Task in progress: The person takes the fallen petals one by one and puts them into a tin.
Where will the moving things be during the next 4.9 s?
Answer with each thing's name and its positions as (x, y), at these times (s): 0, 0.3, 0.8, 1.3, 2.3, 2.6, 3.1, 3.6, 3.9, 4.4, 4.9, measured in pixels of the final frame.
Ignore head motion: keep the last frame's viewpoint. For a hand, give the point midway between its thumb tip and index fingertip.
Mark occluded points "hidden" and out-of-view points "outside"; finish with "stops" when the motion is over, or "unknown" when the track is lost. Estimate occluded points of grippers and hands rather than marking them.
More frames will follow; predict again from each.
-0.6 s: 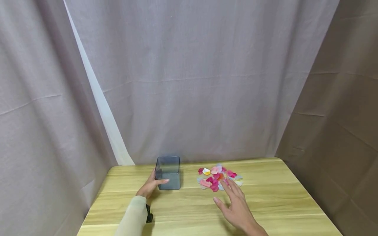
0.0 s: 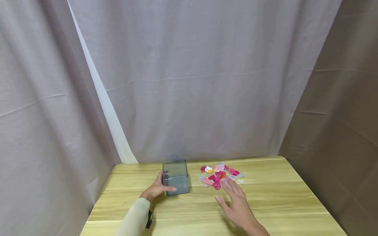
magenta petal: (217, 186) (217, 186) (217, 186) (216, 185) (216, 182) (215, 178) (205, 171) (177, 170) (176, 174) (176, 176) (176, 194)
left hand: (178, 179) (181, 186) stops
right hand: (224, 188) (225, 189) (225, 189) (224, 183) (224, 184) (223, 177) (211, 170) (185, 169) (184, 173) stops

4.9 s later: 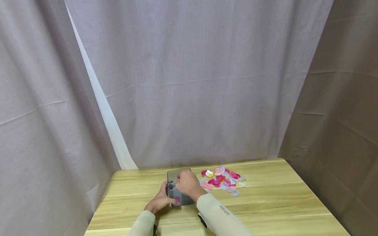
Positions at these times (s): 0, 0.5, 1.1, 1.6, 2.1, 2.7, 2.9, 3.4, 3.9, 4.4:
pale whitish petal: hidden hidden hidden hidden hidden hidden hidden (212, 177) (210, 175) (181, 178)
right hand: (184, 180) (185, 181) (183, 177) (188, 181) (202, 193) (213, 191) (215, 190) (217, 185) (217, 176) (190, 178)

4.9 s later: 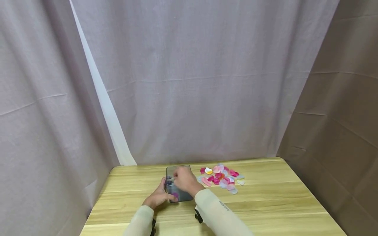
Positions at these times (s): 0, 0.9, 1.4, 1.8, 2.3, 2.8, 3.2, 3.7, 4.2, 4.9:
pale whitish petal: (174, 179) (176, 189) stops
light pink petal: hidden (231, 187) (231, 187) (231, 187) (230, 187) (230, 187) (231, 187) (234, 185) (217, 176) (181, 175)
right hand: (183, 179) (184, 180) (180, 172) (201, 184) (224, 193) (234, 187) (235, 187) (238, 185) (221, 177) (187, 176)

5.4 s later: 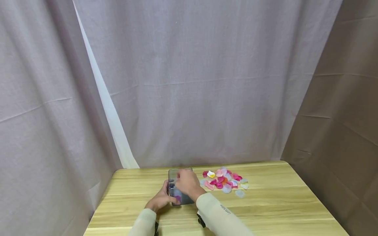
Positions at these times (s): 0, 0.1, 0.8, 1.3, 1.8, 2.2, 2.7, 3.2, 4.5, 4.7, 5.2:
light pink petal: (178, 180) (178, 180) hidden hidden (183, 190) (183, 190) (183, 190) (183, 190) (183, 190) (183, 190) hidden
pale blue petal: (240, 193) (240, 193) (240, 193) (240, 193) (240, 193) (240, 193) (238, 192) (240, 190) (186, 174) (180, 172) (177, 176)
right hand: (186, 181) (186, 181) (184, 179) (183, 175) (202, 189) (220, 196) (243, 193) (244, 191) (191, 174) (185, 172) (185, 175)

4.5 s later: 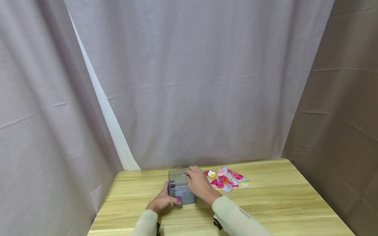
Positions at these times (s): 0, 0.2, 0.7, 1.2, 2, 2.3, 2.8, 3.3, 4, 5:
pale blue petal: (185, 175) (179, 173) (177, 177) (181, 193) stops
pale lilac petal: hidden hidden hidden hidden (234, 181) (234, 181) (234, 181) (234, 182) (233, 183) (229, 187)
right hand: (191, 175) (185, 172) (185, 176) (184, 175) (183, 173) (183, 175) (192, 192) (227, 181) (237, 187) (234, 189)

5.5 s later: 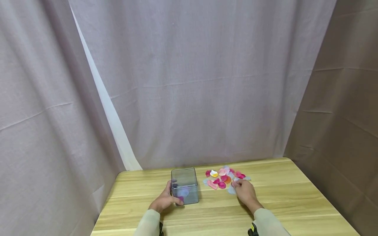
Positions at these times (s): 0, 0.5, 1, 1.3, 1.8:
pale lilac petal: (236, 184) (239, 182) (241, 180) (240, 177) (231, 169)
right hand: (240, 184) (241, 180) (244, 176) (245, 175) (234, 167)

